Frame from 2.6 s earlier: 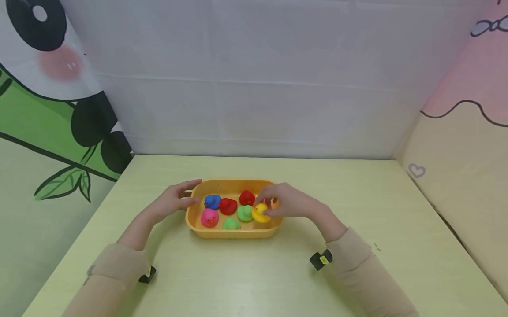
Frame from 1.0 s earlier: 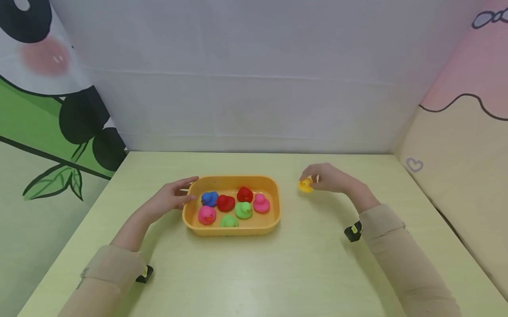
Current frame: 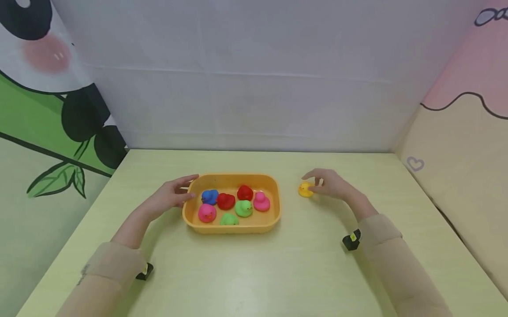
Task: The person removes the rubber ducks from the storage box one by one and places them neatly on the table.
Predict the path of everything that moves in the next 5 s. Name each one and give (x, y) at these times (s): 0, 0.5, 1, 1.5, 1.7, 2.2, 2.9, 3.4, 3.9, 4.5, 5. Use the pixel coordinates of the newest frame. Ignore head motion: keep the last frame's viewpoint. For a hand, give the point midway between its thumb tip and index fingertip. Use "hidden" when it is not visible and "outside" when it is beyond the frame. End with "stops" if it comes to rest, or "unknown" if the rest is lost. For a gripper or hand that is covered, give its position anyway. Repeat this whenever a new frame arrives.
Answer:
right hand: (298, 184) (296, 184) (295, 186) (296, 183) (295, 182) (295, 181) (293, 181) (292, 178) (277, 179) (254, 193) (242, 200)

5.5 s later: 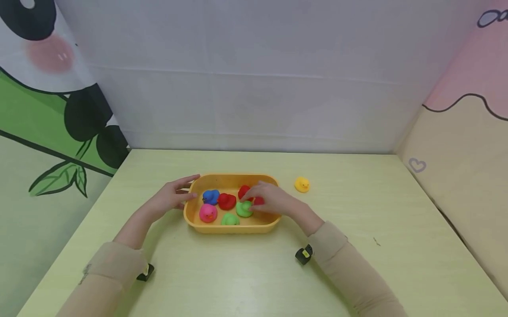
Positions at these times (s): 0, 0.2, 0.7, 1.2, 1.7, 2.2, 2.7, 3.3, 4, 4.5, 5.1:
green rubber duck: (245, 209) (245, 209) (245, 209) (250, 204) (265, 193) (286, 182) (314, 175) (326, 177) (324, 183) stops
right hand: (238, 206) (238, 207) (239, 207) (244, 202) (259, 193) (280, 181) (308, 173) (318, 173) (316, 180) (318, 180) (316, 174)

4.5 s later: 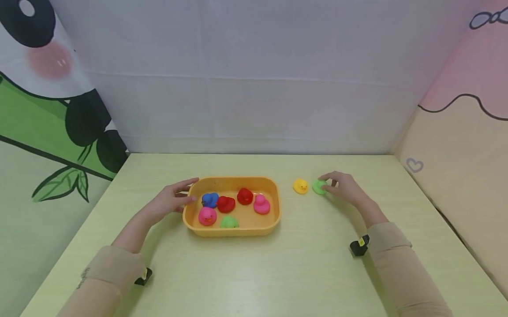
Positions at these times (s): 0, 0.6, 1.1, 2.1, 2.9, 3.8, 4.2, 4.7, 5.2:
right hand: (313, 183) (311, 178) (300, 174) (265, 179) (243, 188) (237, 194) stops

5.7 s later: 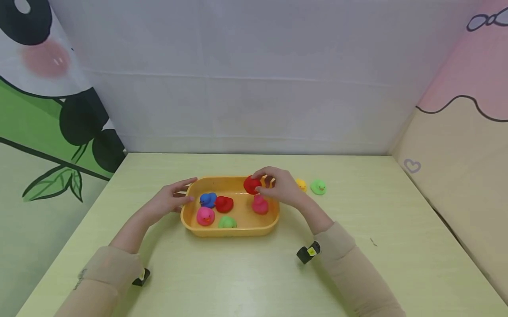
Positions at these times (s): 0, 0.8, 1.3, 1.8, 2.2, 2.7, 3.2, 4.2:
red rubber duck: (252, 185) (284, 174) (316, 172) (335, 175) (342, 179) (338, 185) stops
right hand: (248, 184) (281, 175) (313, 173) (333, 175) (338, 178) (334, 184) (332, 185) (335, 179)

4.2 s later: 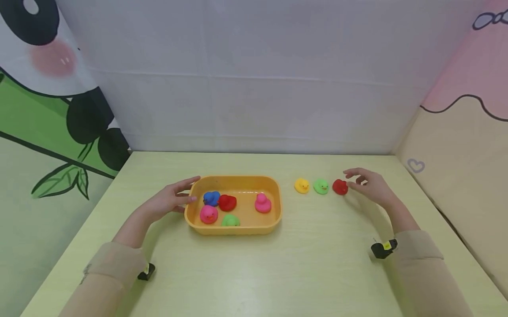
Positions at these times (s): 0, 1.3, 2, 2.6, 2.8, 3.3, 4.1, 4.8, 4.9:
pink rubber duck: (263, 203) (263, 203) (263, 203) (263, 203) (263, 203) (262, 203) (264, 193) (253, 207) (253, 207)
right hand: (338, 178) (298, 175) (269, 183) (256, 193) (255, 194) (253, 198) (255, 191) (244, 205) (244, 205)

